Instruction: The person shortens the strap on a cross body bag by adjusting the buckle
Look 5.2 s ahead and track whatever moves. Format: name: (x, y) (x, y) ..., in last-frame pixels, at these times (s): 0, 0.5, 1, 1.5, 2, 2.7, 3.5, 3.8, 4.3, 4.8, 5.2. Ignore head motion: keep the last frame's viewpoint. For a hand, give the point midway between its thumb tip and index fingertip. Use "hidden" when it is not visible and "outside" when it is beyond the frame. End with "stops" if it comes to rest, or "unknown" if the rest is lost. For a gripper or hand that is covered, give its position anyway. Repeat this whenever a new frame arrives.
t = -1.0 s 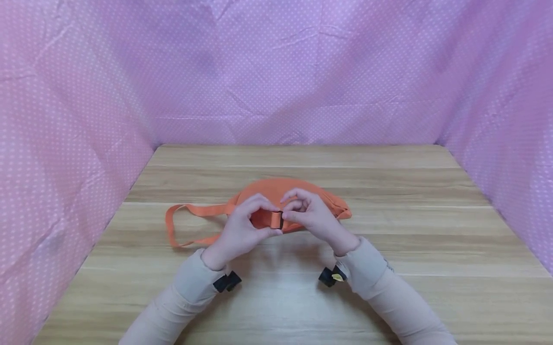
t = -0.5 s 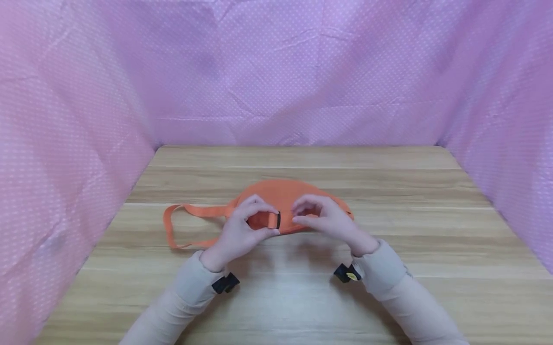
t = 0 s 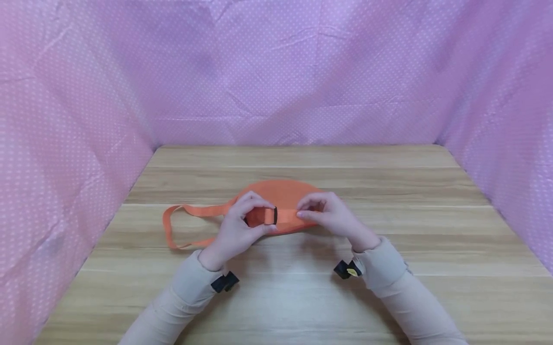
orange cross body bag: (283, 203) (282, 202) (278, 204) (279, 204) (279, 202) (278, 203) (276, 204) (275, 204) (277, 205) (274, 208) (272, 209)
left hand: (274, 221) (279, 225) (276, 227) (277, 225) (279, 226) (276, 227) (276, 226) (276, 222) (271, 219) (258, 216) (245, 220)
right hand: (295, 215) (282, 217) (285, 216) (292, 218) (283, 214) (294, 214) (282, 217) (279, 219) (284, 219) (286, 221) (290, 218)

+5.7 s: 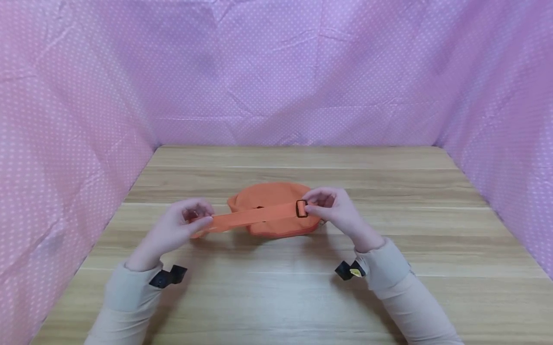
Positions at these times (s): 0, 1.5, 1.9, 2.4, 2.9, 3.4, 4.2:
left hand: (209, 220) (284, 217) (281, 219) (281, 221) (283, 224) (280, 221) (281, 220)
right hand: (302, 206) (286, 208) (295, 213) (285, 214) (287, 209) (294, 211) (286, 211)

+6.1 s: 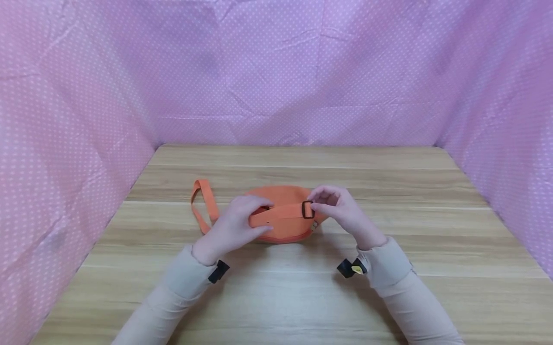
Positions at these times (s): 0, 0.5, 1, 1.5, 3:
orange cross body bag: (278, 212) (278, 213) (282, 207) (286, 198) (289, 196)
left hand: (271, 219) (271, 219) (256, 214) (236, 211) (228, 213)
right hand: (308, 205) (294, 214) (320, 208) (366, 193) (361, 214)

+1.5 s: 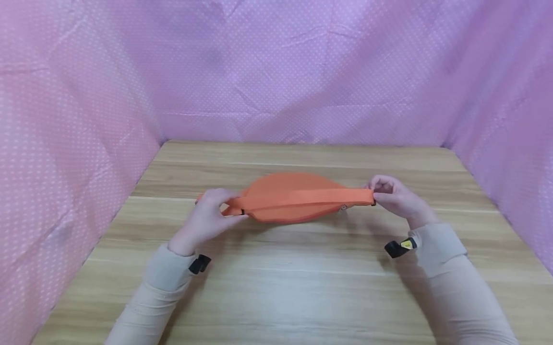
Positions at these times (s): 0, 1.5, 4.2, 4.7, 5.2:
left hand: (241, 210) (233, 211) (230, 215) (221, 222) (226, 230)
right hand: (373, 194) (367, 215) unknown

